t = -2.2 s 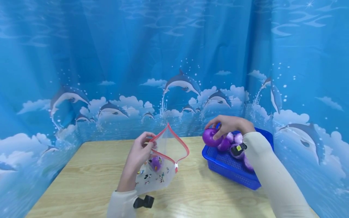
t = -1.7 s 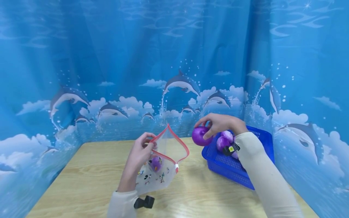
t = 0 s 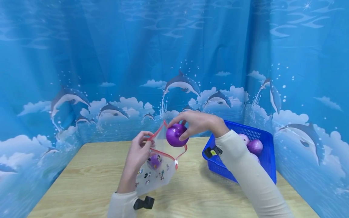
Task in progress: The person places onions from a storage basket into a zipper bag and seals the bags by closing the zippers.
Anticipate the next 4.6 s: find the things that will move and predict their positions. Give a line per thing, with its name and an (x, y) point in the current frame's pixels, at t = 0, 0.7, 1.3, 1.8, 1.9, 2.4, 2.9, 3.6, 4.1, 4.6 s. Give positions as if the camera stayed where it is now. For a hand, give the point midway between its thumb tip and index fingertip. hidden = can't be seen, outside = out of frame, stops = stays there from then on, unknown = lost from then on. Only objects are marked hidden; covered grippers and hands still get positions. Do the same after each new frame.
dark purple onion: (177, 135) (175, 135) (158, 160) stops
left hand: (152, 138) (151, 137) (149, 135) (147, 135) stops
right hand: (173, 134) (171, 135) (170, 133) (174, 132) (176, 132) (182, 131) (195, 130) (211, 136) (215, 138) (219, 139)

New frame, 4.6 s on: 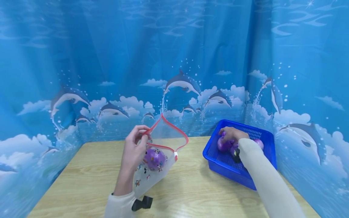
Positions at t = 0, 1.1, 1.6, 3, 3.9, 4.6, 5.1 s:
clear zipper bag with red trim: (159, 154) (159, 157) (159, 158) (161, 168) (163, 171) (164, 167) (164, 166)
dark purple onion: (156, 159) (156, 165) (155, 168) (149, 176) (150, 178) (153, 177) (155, 177)
purple and white onion: (225, 144) (228, 148) (227, 143) (210, 134) (199, 134) (188, 137) (185, 140)
left hand: (148, 132) (150, 134) (151, 135) (158, 145) (159, 150) (158, 144) (157, 144)
right hand: (219, 139) (223, 145) (224, 140) (206, 131) (194, 132) (183, 135) (179, 139)

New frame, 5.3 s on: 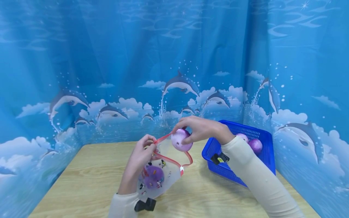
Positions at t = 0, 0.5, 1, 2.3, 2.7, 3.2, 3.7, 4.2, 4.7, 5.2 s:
clear zipper bag with red trim: (164, 167) (164, 166) (163, 162) (161, 158) (162, 162) (164, 166) (166, 172) (167, 173) (165, 173) (163, 175)
dark purple onion: (154, 177) (155, 177) (152, 175) (151, 173) (152, 179) (150, 185) (148, 188) stops
purple and white onion: (182, 140) (181, 142) (167, 164) (165, 160) (166, 168) (166, 174) (161, 182) (162, 182) (160, 181) (159, 184)
left hand: (156, 144) (156, 143) (153, 140) (149, 136) (152, 138) (156, 142) (162, 147) (166, 151) (164, 150) (165, 153)
right hand: (177, 140) (175, 141) (175, 140) (186, 138) (195, 135) (208, 137) (213, 139) (219, 142) (233, 148) (245, 153)

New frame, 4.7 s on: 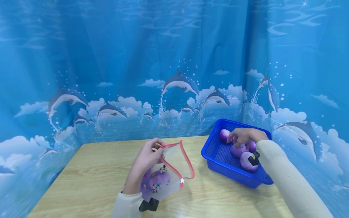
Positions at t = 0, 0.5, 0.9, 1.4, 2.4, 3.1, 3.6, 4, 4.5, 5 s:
clear zipper bag with red trim: (165, 172) (163, 174) (163, 175) (162, 173) (160, 172) (160, 169) (162, 167) (161, 164) (162, 164) (163, 167)
purple and white onion: (160, 180) (159, 183) (159, 182) (159, 181) (157, 180) (159, 179) (161, 174) (163, 170) (163, 172) (164, 175)
large pale purple onion: (249, 162) (249, 162) (249, 161) (245, 160) (227, 146) (209, 141) (192, 138) (184, 137) (178, 140) (177, 143)
left hand: (164, 149) (165, 152) (165, 153) (164, 152) (162, 150) (162, 147) (158, 142) (156, 139) (157, 141) (160, 143)
right hand: (232, 147) (244, 152) (248, 156) (242, 155) (224, 143) (204, 138) (188, 135) (180, 134) (174, 137) (173, 141)

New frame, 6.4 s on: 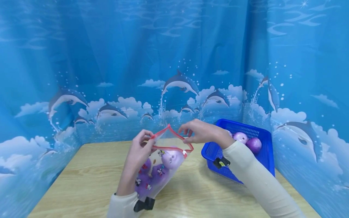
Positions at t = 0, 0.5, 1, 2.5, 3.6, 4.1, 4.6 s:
purple and white onion: (160, 173) (160, 171) (159, 178) (159, 182) stops
large pale purple onion: (172, 158) (172, 156) (173, 163) (174, 168) stops
medium purple onion: (237, 149) (237, 149) (237, 149) (237, 151) (235, 147) (225, 138) (212, 136)
left hand: (154, 139) (153, 138) (157, 142) (160, 146) stops
right hand: (180, 139) (186, 138) (205, 133) (235, 147) (231, 144) (220, 136) (207, 133)

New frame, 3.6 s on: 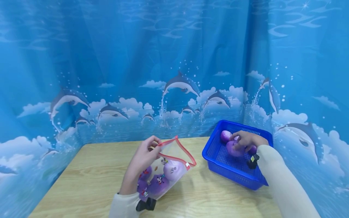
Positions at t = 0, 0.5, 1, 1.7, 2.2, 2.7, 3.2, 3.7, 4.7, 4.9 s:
clear zipper bag with red trim: (164, 170) (165, 170) (165, 170) (165, 170) (164, 168) (164, 168) (163, 167) (163, 167) (161, 164) (161, 163)
purple and white onion: (159, 183) (160, 184) (160, 184) (160, 184) (160, 182) (160, 181) (159, 181) (159, 180) (158, 177) (158, 176)
large pale purple onion: (174, 170) (174, 170) (174, 170) (174, 170) (174, 168) (174, 167) (174, 166) (173, 165) (173, 163) (173, 162)
medium purple onion: (236, 148) (226, 139) (213, 137) (198, 137) (188, 140) (181, 142) (178, 143) (175, 148) (174, 146) (174, 145)
left hand: (161, 146) (161, 147) (161, 147) (161, 146) (159, 144) (158, 143) (157, 142) (155, 141) (152, 139) (151, 137)
right hand: (232, 145) (221, 137) (208, 134) (194, 136) (183, 139) (176, 141) (174, 143) (172, 140) (184, 139) (185, 144)

